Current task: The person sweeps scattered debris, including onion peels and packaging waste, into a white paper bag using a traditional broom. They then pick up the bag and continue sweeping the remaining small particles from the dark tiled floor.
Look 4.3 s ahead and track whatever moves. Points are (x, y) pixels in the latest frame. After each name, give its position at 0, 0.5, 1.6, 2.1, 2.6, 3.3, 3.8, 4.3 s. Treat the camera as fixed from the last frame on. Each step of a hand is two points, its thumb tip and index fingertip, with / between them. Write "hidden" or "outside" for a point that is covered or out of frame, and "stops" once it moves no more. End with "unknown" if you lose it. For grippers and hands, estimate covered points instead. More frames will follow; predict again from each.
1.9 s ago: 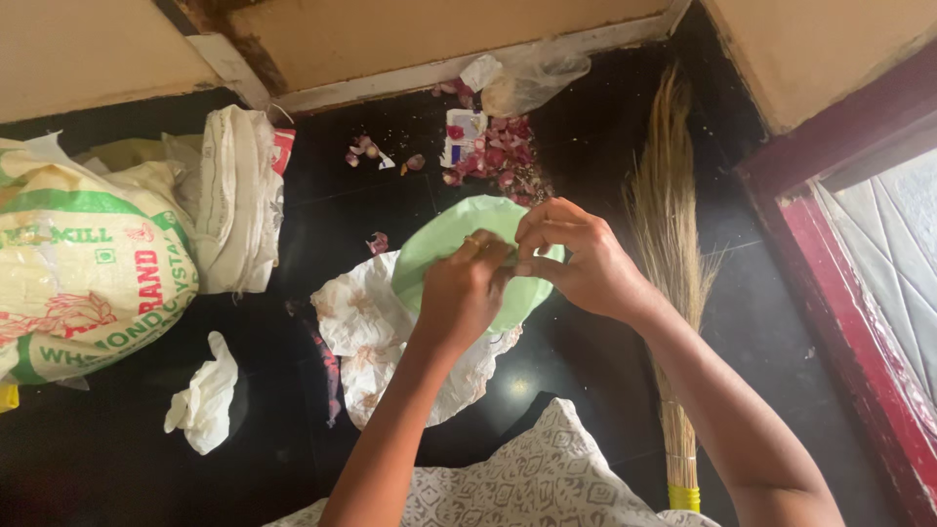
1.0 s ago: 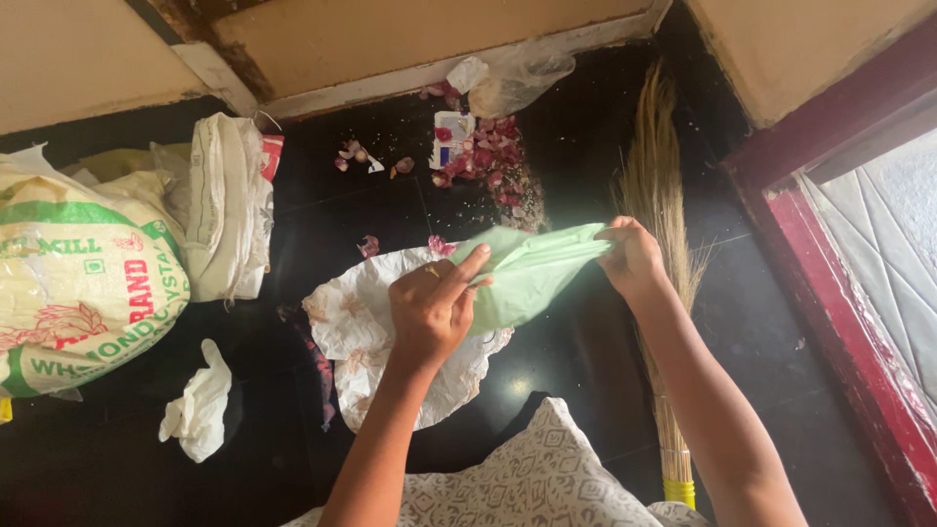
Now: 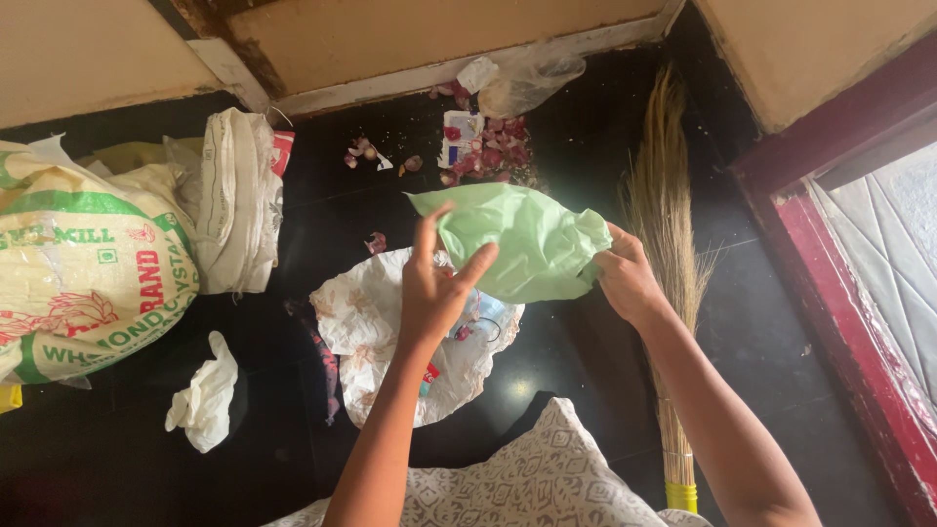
light green plastic bag: (512, 242) (489, 250) (547, 300) (511, 269) (543, 274) (557, 294) (505, 274) (528, 231)
left hand: (489, 251)/(456, 211) (397, 251)/(401, 231) (494, 277)/(493, 282) (449, 248)/(461, 231) (470, 261)/(462, 257) (446, 280)/(454, 277) (476, 245)/(487, 244) (496, 237)/(506, 198)
right hand: (586, 253)/(573, 229) (595, 254)/(592, 237) (568, 222)/(554, 211) (604, 243)/(547, 254) (662, 231)/(579, 214) (643, 289)/(629, 283) (534, 341)/(543, 216) (486, 311)/(552, 221)

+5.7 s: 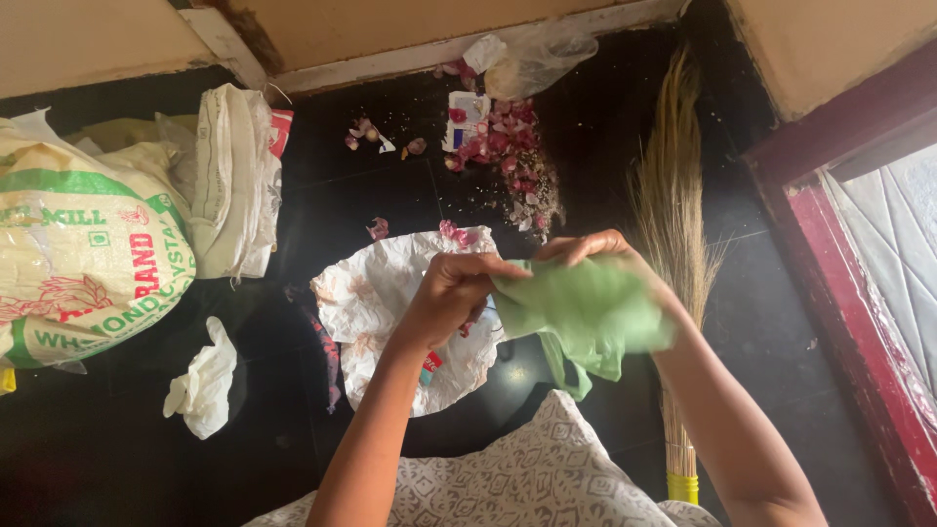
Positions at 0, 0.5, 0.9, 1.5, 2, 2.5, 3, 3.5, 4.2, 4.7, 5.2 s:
light green plastic bag: (583, 310) (522, 271) (516, 239) (483, 226) (378, 241) (299, 215) (325, 204) hidden hidden hidden hidden
folded white woven sacks: (236, 181) (236, 181) (236, 181) (236, 181) (236, 181) (225, 180) (241, 170) (223, 161) (245, 183) stops
small crumpled white bag: (202, 384) (202, 384) (202, 384) (202, 384) (202, 384) (202, 384) (202, 384) (202, 384) (218, 413) (201, 326) (149, 297)
left hand: (492, 286)/(513, 283) (474, 256)/(505, 242) (523, 271)/(454, 193) (480, 261)/(466, 209) (374, 263)/(355, 260) (287, 290)/(237, 270) (262, 256)/(247, 251) (251, 242)/(234, 227) (251, 344)/(226, 341) (176, 330)/(166, 330) unknown
right hand: (575, 263)/(559, 260) (536, 279)/(529, 213) (543, 235)/(569, 171) (503, 280)/(507, 230) (396, 263)/(381, 219) (313, 223)/(315, 206) (341, 213)/(355, 199) (278, 249)/(283, 229) (373, 255)/(363, 240) (395, 271)/(387, 260) (525, 252)/(519, 240)

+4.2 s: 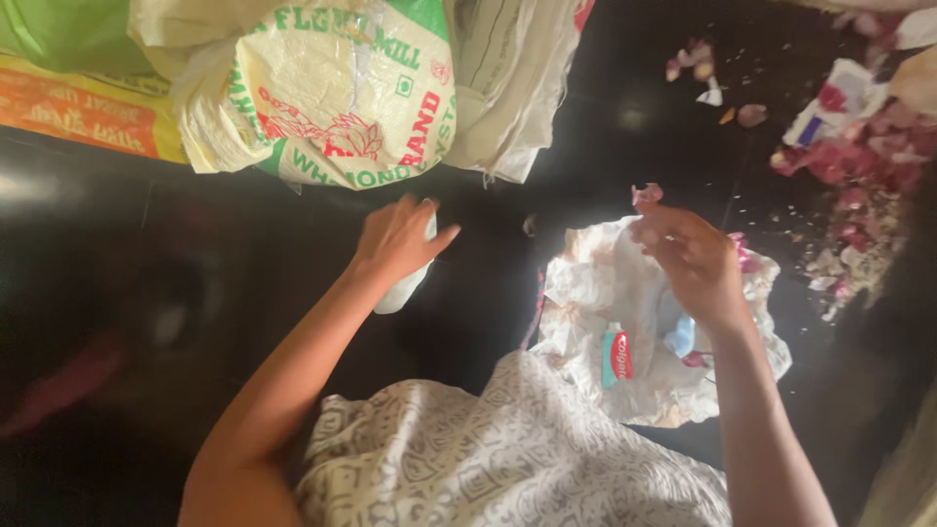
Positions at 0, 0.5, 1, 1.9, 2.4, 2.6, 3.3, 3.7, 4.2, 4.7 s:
small crumpled white bag: (403, 281) (435, 194) (427, 149) (402, 3) (402, 3) (402, 3) (402, 3) (402, 3) hidden hidden
crumpled white paper sheet: (651, 319) (651, 319) (651, 319) (625, 322) (645, 331) (648, 311) (592, 375) (594, 368) (610, 361) (624, 314)
grass broom with yellow handle: (911, 468) (911, 468) (911, 468) (911, 468) outside outside (667, 201) (839, 293) (748, 287) (901, 344)
dark red-patterned cloth: (537, 305) (537, 305) (537, 305) (526, 315) (543, 338) (554, 324) (501, 323) (507, 313) (530, 306) (541, 293)
Colgate toothpaste tube: (616, 356) (616, 356) (616, 356) (621, 371) (646, 387) (650, 367) (587, 418) (584, 407) (603, 399) (634, 361)
light blue face mask: (676, 331) (676, 331) (676, 331) (676, 321) (710, 335) (717, 321) (647, 395) (641, 392) (659, 389) (685, 330)
thin black hair band: (709, 369) (709, 369) (709, 369) (668, 358) (729, 384) (713, 394) (645, 437) (638, 433) (655, 424) (696, 378)
left hand: (451, 231)/(430, 212) (400, 177)/(389, 170) unknown
right hand: (645, 238)/(640, 212) (659, 271)/(651, 250) (808, 341)/(803, 320) (791, 379)/(810, 378) (820, 526)/outside outside (666, 281)/(679, 274) (808, 344)/(790, 355) (730, 367)/(729, 360) (857, 382)/(829, 387)

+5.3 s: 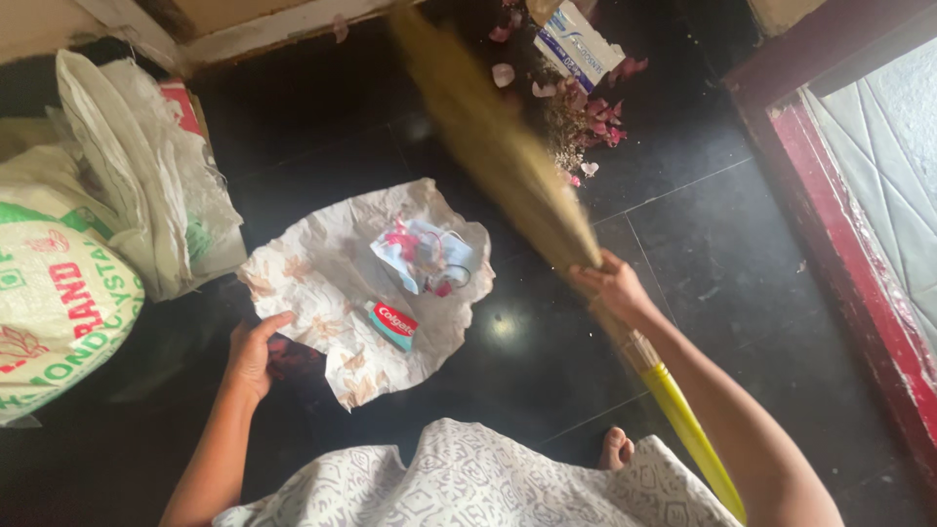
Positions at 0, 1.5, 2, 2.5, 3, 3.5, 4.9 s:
crumpled white paper sheet: (369, 288) (382, 268) (391, 263) stops
grass broom with yellow handle: (534, 198) (741, 169) (649, 166) (627, 205) (657, 198) (728, 214) (677, 200)
dark red-patterned cloth: (293, 359) (312, 349) (322, 344) (319, 341) (315, 340) (313, 344) (296, 315)
Colgate toothpaste tube: (392, 324) (407, 303) (417, 302) (413, 301) (411, 299) (416, 302) (404, 296)
light blue face mask: (422, 256) (427, 230) (433, 227) (430, 229) (429, 229) (430, 227) (425, 214)
thin black hair band: (452, 277) (459, 245) stops
left hand: (285, 316)/(280, 311) (310, 300)/(302, 301) (319, 295)/(313, 293) (316, 294)/(309, 291) (315, 291)/(303, 296) (317, 304)/(305, 306) (271, 267)/(292, 265)
right hand: (575, 271)/(585, 252) (731, 233)/(763, 202) (646, 231)/(669, 213) (643, 301)/(678, 265) (692, 253)/(670, 269) (735, 288)/(726, 302) (583, 303)/(636, 270)

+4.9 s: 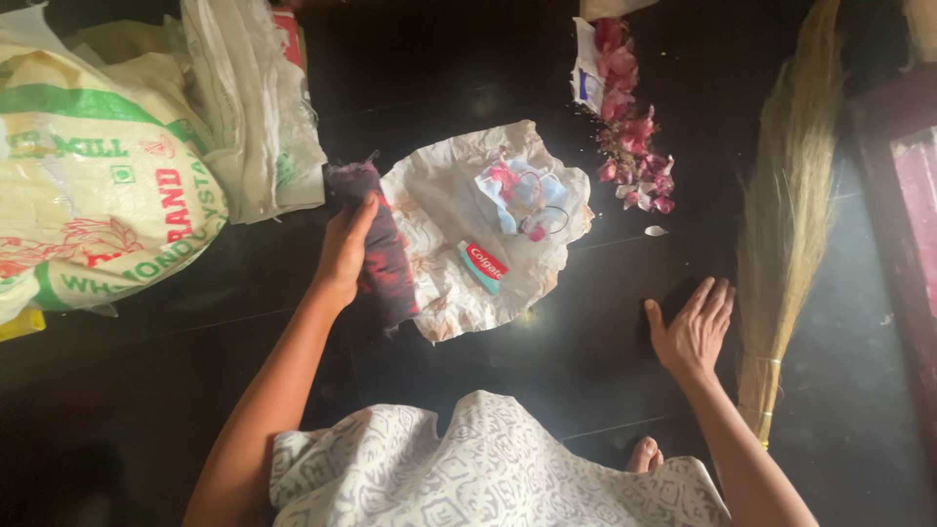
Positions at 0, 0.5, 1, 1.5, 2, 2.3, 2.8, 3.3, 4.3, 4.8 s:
dark red-patterned cloth: (379, 249) (370, 272) (368, 285) (369, 280) (368, 276) (372, 282) (365, 287) (365, 282) (406, 308) (406, 308)
flattened white and blue Sensodyne box: (587, 66) (587, 66) (595, 65) (600, 78) (604, 94) (474, 185) (462, 181) stops
clear plastic bag with scraps: (615, 7) (615, 7) (615, 7) (615, 7) (615, 7) (615, 7) (615, 7) (615, 7) (615, 7) outside
pile of pink onion peels: (630, 129) (630, 129) (626, 62) (617, 80) (603, 142) (557, 177) (493, 228) (509, 241) stops
left hand: (368, 197)/(382, 201) (371, 230)/(379, 244) (375, 252)/(381, 266) (379, 252)/(383, 264) (378, 244)/(384, 250) (387, 244)/(392, 251) (382, 249)/(384, 258) (385, 252)/(383, 258) (347, 261)/(332, 276) (371, 301)/(331, 281)
right hand: (649, 302)/(712, 280) (612, 232)/(686, 214) (581, 126)/(611, 79) (604, 119)/(616, 106) (606, 151)/(590, 164) (478, 206)/(484, 215) (513, 212)/(500, 201) (565, 219)/(541, 191) (595, 163)/(604, 136) (573, 103)/(592, 58)

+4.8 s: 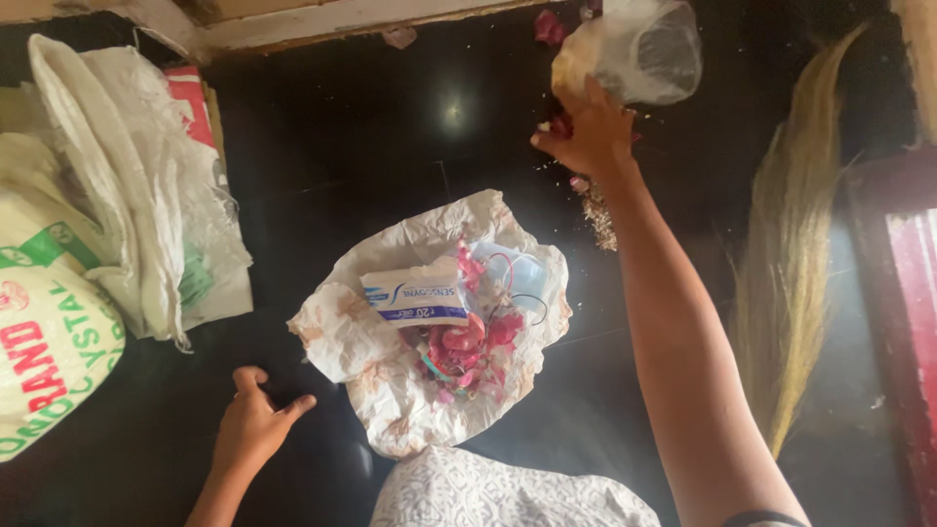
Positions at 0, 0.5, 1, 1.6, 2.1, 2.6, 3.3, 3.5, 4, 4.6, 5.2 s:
clear plastic bag with scraps: (630, 56) (656, 184) (695, 228) (626, 143) (640, 187) (525, 345) (456, 487) (463, 476) stops
thin black hair band: (526, 309) (526, 309) (526, 309) (526, 309) (526, 309) hidden hidden hidden hidden (485, 380) (456, 377)
left hand: (310, 398)/(258, 377) (316, 391)/(261, 371) (311, 386)/(261, 373) (318, 392)/(265, 379) (319, 394)/(268, 377) (330, 374)/(298, 364) (338, 376)/(321, 376) (346, 380)/(330, 381) (376, 392)/(359, 382) (477, 397)/(462, 362) (479, 394)/(477, 364)
right hand: (537, 144)/(558, 88) (592, 229)/(607, 188) (595, 265)/(659, 213) (563, 172)/(580, 159) (615, 172)/(617, 180) (547, 239)/(535, 240) (518, 280)/(513, 272) (515, 319)/(516, 306) (496, 314)/(492, 306) (501, 353)/(497, 355) (488, 373)/(458, 365)

